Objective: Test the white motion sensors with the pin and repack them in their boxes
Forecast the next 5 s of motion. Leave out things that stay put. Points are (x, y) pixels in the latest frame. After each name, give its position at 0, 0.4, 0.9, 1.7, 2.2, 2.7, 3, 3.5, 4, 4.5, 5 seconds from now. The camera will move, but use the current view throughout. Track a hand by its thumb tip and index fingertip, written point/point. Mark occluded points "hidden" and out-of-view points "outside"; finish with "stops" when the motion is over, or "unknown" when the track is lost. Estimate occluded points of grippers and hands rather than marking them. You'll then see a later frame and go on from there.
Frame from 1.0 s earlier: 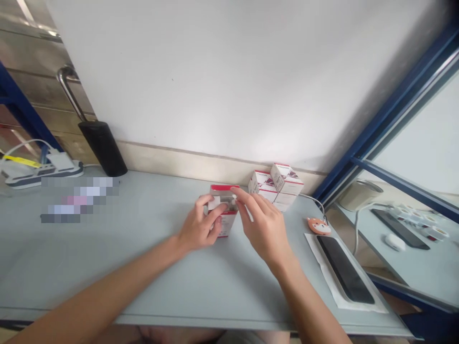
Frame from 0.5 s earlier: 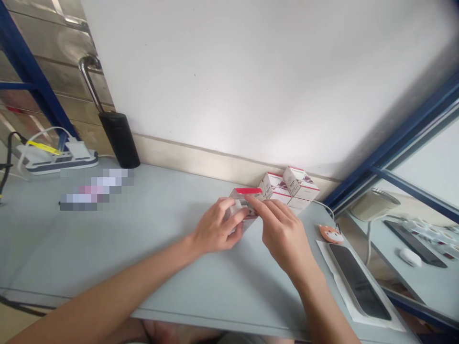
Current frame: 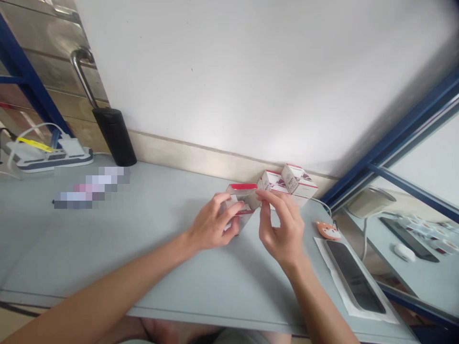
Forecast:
small white and red sensor box: (241, 206) (241, 206) (243, 209) (238, 208) (234, 214) (233, 216) (229, 213) (237, 199) (223, 199) (208, 182) (205, 181)
left hand: (232, 217)/(243, 206) (233, 217)/(244, 208) (233, 218)/(243, 211) (231, 215)/(238, 194) (231, 213)/(236, 195) (232, 215)/(237, 201) (225, 196)/(227, 192) (229, 203)/(230, 185) (232, 218)/(237, 198) (206, 189)/(210, 187) (203, 188)/(207, 186)
right hand: (269, 206)/(256, 194) (277, 202)/(271, 190) (266, 197)/(262, 186) (251, 204)/(257, 181) (246, 206)/(246, 201) (248, 208)/(248, 211) (237, 216)/(242, 193) (240, 208)/(249, 195) (235, 223)/(228, 198) (234, 217)/(223, 211) (234, 217)/(224, 215)

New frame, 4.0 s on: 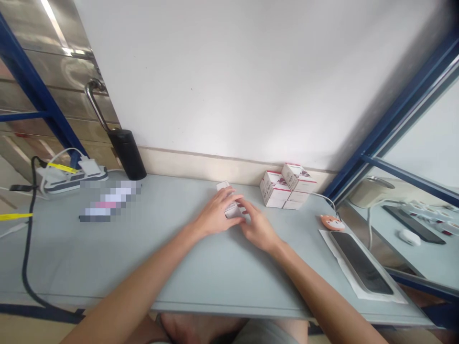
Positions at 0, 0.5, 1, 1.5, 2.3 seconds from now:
small white and red sensor box: (229, 201) (214, 187) (211, 186) stops
left hand: (240, 218)/(243, 199) (213, 194)/(216, 191) (210, 193)/(214, 190) stops
right hand: (243, 222)/(234, 200) (241, 217)/(231, 212) (241, 217)/(232, 215) (241, 216)/(232, 216) (271, 201)/(272, 179)

